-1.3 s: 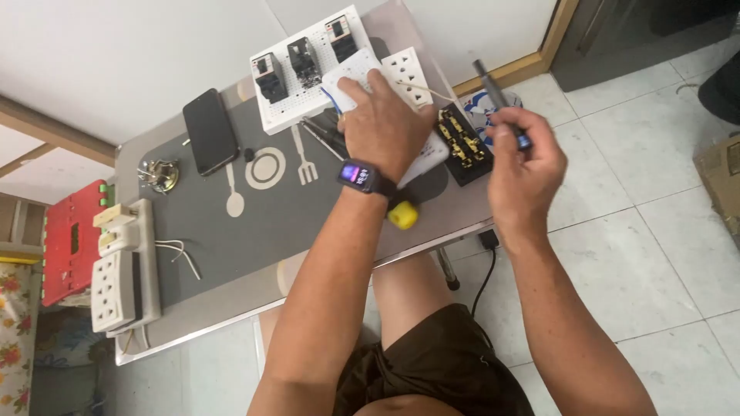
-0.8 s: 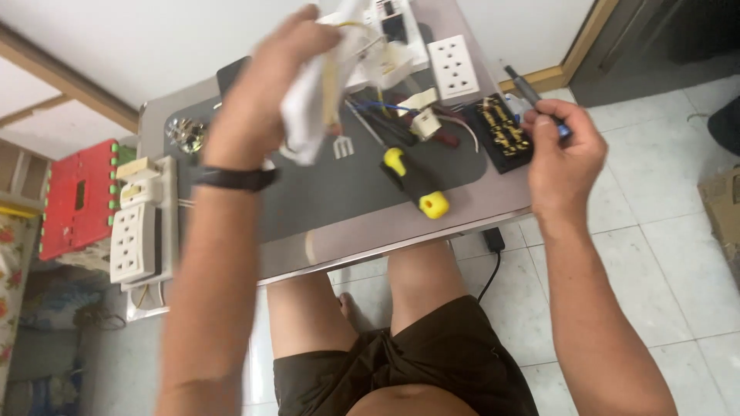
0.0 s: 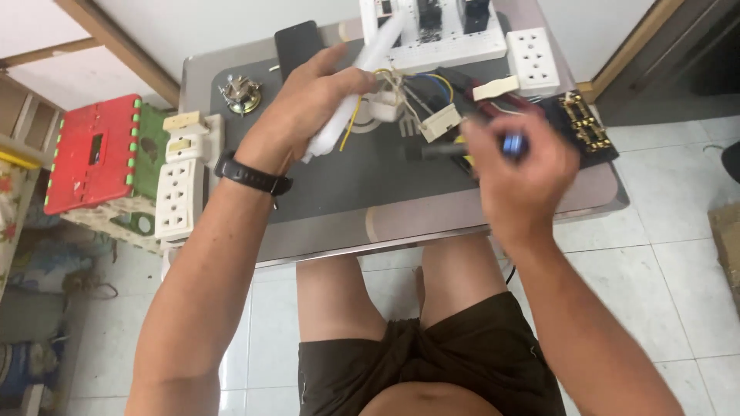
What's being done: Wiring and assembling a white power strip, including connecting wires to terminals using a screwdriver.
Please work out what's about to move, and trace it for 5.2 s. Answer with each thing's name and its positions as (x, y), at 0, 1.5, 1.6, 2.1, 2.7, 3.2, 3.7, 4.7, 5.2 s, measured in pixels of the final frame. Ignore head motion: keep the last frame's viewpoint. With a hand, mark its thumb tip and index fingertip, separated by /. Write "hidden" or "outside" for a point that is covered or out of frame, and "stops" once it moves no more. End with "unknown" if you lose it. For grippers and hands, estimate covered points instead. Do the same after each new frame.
white perforated mounting board: (356, 87) (351, 185) stops
cream fuse holder with blue and white wires: (439, 122) (441, 119) (445, 114) (455, 88) outside (392, 23) (374, 44) (399, 95) (361, 74)
precision screwdriver with blue cap: (474, 148) (604, 153) (579, 215) (570, 204) (543, 197) (465, 154) (406, 44) (445, 100) (386, 125)
white socket with yellow and white wires: (379, 104) (418, 93) (413, 90) (418, 80) stops
left hand: (369, 80)/(348, 45) (392, 138)/(440, 103) (417, 135)/(453, 119) (430, 100)/(448, 76) (393, 30)/outside (331, 41)/(303, 67) (292, 72)/(291, 63) (358, 146)/(362, 153) (309, 99)/(330, 104)
right hand: (470, 121)/(479, 136) (585, 86)/(578, 44) (550, 160)/(548, 127) (529, 172)/(550, 170) (514, 181)/(535, 155) (402, 156)/(431, 101) (342, 51)/(373, 28) (406, 117)/(381, 86) (342, 149)/(335, 139)

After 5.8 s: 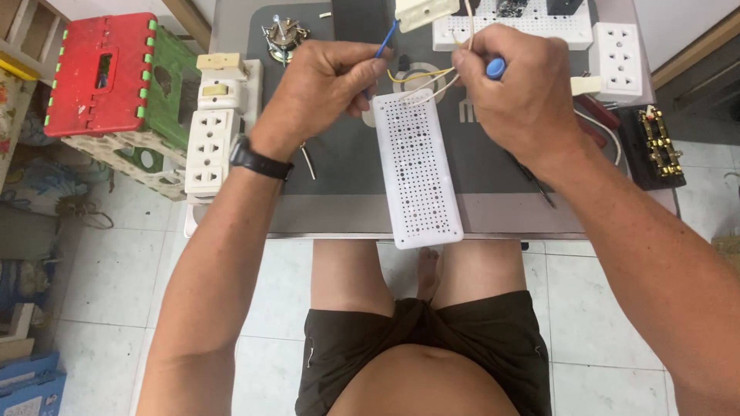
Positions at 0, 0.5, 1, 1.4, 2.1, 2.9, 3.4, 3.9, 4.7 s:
white perforated mounting board: (419, 170) (419, 170) (423, 170) (439, 187) (447, 224) (438, 215) (457, 156) (440, 109) (424, 102)
cream fuse holder with blue and white wires: (425, 10) (423, 12) (429, 19) (443, 38) (430, 78) (438, 82) (445, 90) hidden hidden
precision screwdriver with blue cap: (496, 70) (476, 65) (464, 62) (458, 78) (478, 112) (474, 115) (539, 162) (512, 164) (465, 152)
left hand: (385, 66)/(395, 63) (387, 61)/(400, 60) (386, 77)/(393, 83) (404, 127)/(412, 115) (404, 162)/(407, 155) (413, 277)/(463, 248) (424, 157)/(467, 155) (375, 72)/(386, 74) (416, 51)/(399, 79)
right hand: (460, 54)/(470, 76) (451, 55)/(455, 69) (445, 56)/(464, 67) (428, 76)/(457, 86) (451, 116)/(439, 118) (447, 133)/(449, 150) (501, 140)/(490, 159) (451, 156)/(437, 158) (409, 155)/(395, 169)

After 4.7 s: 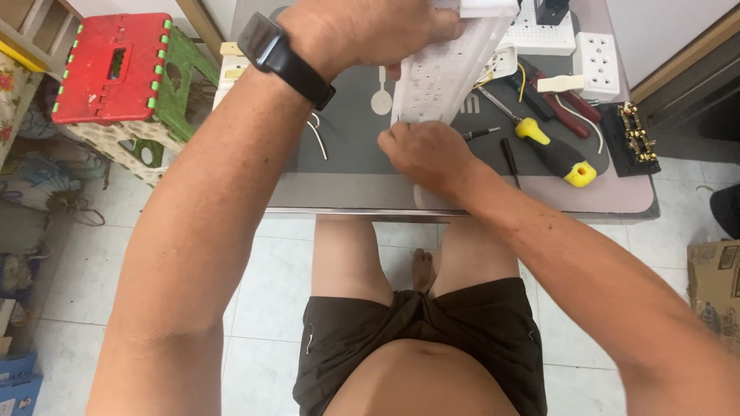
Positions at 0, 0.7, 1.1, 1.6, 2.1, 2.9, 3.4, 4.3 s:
white perforated mounting board: (449, 64) (418, 174) (423, 166) (411, 173) (439, 161) (458, 181) (465, 187) (456, 191)
cream fuse holder with blue and white wires: hidden (409, 86) (415, 91) (418, 90) (437, 89) (475, 136) (476, 132) (441, 134)
precision screwdriver with blue cap: (469, 135) (482, 197) (480, 227) (479, 263) (478, 243) (483, 258) (501, 270) (505, 256)
left hand: (437, 30)/(419, 55) (423, 232)/(445, 208) (418, 227)/(437, 209) (414, 128)/(408, 70) (429, 105)/(437, 80) (460, 143)/(474, 119) (474, 143)/(472, 113) (444, 146)/(443, 124)
right hand: (418, 139)/(405, 151) (419, 189)/(410, 191) (445, 242)/(446, 256) (450, 249)/(434, 248) (448, 238)/(424, 224) (458, 254)/(437, 240) (473, 268)/(464, 277) (478, 253)/(457, 247)

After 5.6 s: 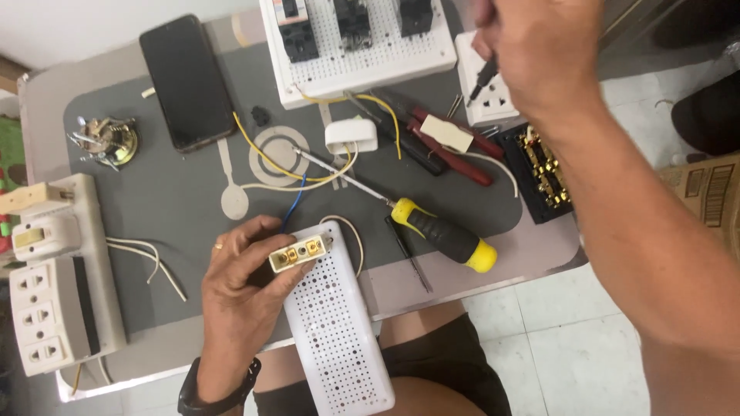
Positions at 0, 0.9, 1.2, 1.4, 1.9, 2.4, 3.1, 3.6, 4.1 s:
precision screwdriver with blue cap: (488, 72) hidden hidden hidden hidden hidden hidden (620, 129) hidden
red-handled pliers: (449, 144) (433, 132) (428, 102) (435, 118) (421, 127) (434, 135) (434, 135) (437, 137) (421, 122)
cream fuse cover: (446, 133) (446, 133) (446, 133) (446, 133) (446, 133) (420, 139) (454, 181) stops
right hand: outside/(485, 15) (459, 166)/(446, 132) (439, 93)/(429, 91) (447, 121)/(442, 112) (447, 150)/(466, 167) (425, 132)/(455, 133) (480, 135)/(498, 133) (503, 140)/(512, 141) (478, 101)/(499, 119)

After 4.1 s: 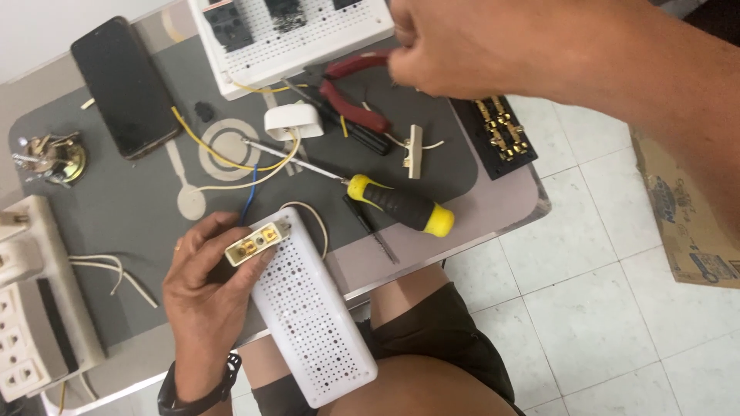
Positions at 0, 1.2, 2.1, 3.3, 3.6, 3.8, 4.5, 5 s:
white perforated mounting board: (309, 307) (304, 307) (300, 308) (271, 300) (253, 292) (234, 284) (220, 283) (225, 287)
cream fuse holder with blue and white wires: (254, 244) (249, 243) (248, 242) (238, 238) (239, 238) (229, 238) (220, 239) (222, 240)
precision screwdriver with blue cap: hidden (448, 38) hidden hidden (410, 183) (353, 211) (347, 224) (315, 230)
red-handled pliers: (347, 87) (347, 113) stops
left hand: (270, 254)/(251, 233) (269, 253)/(254, 235) (266, 252)/(252, 236) (250, 248)/(233, 228) (245, 246)/(231, 227) (226, 247)/(227, 228) (211, 249)/(221, 228) (216, 250)/(220, 230)
right hand: (406, 58)/(428, 73) outside/(420, 18) unknown

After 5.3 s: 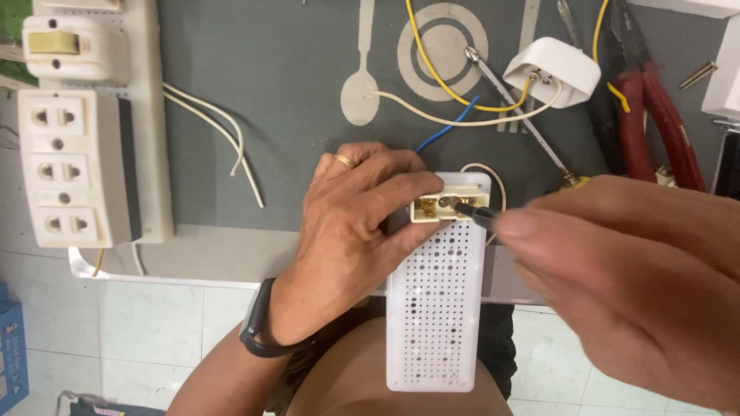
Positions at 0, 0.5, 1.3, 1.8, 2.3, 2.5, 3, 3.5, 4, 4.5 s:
white perforated mounting board: (436, 282) (434, 301) (433, 310) (432, 308) (430, 309) (432, 309) (431, 311) (440, 314) (440, 318) (436, 321)
cream fuse holder with blue and white wires: (449, 205) (447, 212) (448, 213) (450, 213) (447, 213) (450, 214) (450, 217) (457, 220) (458, 223) (451, 224)
precision screwdriver with blue cap: (491, 218) (489, 233) (507, 247) (520, 257) (484, 254) (504, 260) (506, 240) (499, 226) (504, 221) (494, 231)
left hand: (451, 220)/(439, 187) (448, 227)/(438, 194) (452, 234)/(443, 201) (447, 232)/(444, 197) (448, 235)/(447, 191) (450, 234)/(446, 199) (447, 236)/(445, 202) (425, 237)/(455, 199) (426, 239)/(452, 210) (419, 239)/(446, 223)
right hand: (548, 266)/(552, 230) (508, 246)/(505, 188) (475, 243)/(473, 202) (496, 260)/(474, 199) (495, 241)/(465, 221) (488, 259)/(449, 200) (480, 234)/(551, 248) (473, 234)/(567, 226) (492, 229)/(590, 222) (460, 234)/(598, 252)

